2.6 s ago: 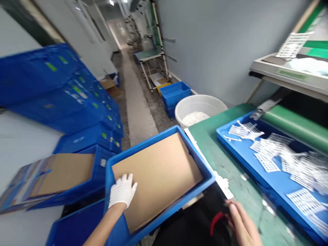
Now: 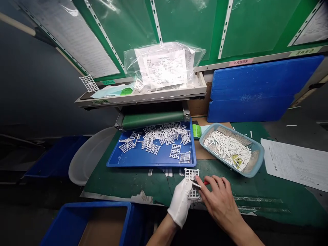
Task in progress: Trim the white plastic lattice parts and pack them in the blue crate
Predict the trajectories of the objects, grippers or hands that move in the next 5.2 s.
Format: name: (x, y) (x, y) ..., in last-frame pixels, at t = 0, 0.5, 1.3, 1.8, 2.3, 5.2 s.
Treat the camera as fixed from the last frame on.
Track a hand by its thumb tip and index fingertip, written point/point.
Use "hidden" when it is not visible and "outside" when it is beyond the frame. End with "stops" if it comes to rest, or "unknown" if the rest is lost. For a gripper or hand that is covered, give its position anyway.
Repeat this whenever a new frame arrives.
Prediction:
red-handled cutters: (203, 184) (213, 203) (210, 190) (220, 180) (234, 169) hidden
white plastic lattice: (193, 184) (201, 198) (202, 197) (214, 186) (229, 164) (86, 221)
left hand: (195, 181)/(198, 179) (207, 189)/(207, 190) (190, 173)/(209, 190) (204, 162)/(222, 185) (218, 151)/(232, 166) (103, 196)/(107, 194)
right hand: (203, 191)/(196, 178) (209, 206)/(205, 185) (215, 196)/(210, 176) (225, 185)/(224, 163) (234, 175)/(238, 156) unknown

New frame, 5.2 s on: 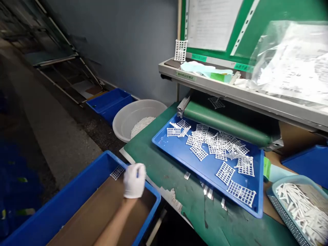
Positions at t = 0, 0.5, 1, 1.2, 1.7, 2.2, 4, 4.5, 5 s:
red-handled cutters: hidden hidden (259, 200) (249, 193) (251, 213) outside hidden hidden outside
white plastic lattice: hidden hidden (211, 155) (227, 182) (236, 210) outside (126, 185) (124, 178) (124, 178)
left hand: (143, 165)/(145, 164) (195, 142)/(194, 142) (208, 156)/(207, 158) (229, 181)/(225, 184) (252, 205)/(255, 198) outside (122, 195)/(124, 188) (136, 193)/(143, 187) (232, 204)/(236, 194)

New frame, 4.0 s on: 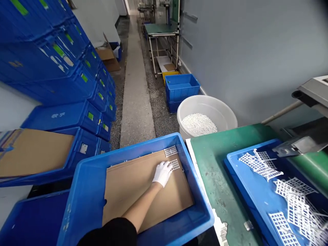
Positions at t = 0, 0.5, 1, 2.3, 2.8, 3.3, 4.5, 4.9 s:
red-handled cutters: hidden hidden hidden hidden hidden outside (285, 232) outside
white plastic lattice: (174, 165) (176, 157) stops
white plastic lattice: hidden hidden outside hidden outside (172, 192) (176, 170) (179, 168)
left hand: (171, 172)/(174, 168) (206, 196)/(208, 193) outside unknown

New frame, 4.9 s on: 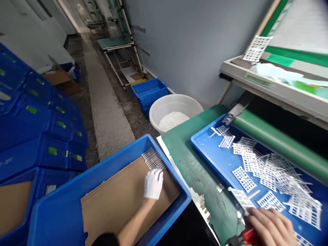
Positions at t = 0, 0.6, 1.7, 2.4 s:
red-handled cutters: (273, 231) outside outside outside

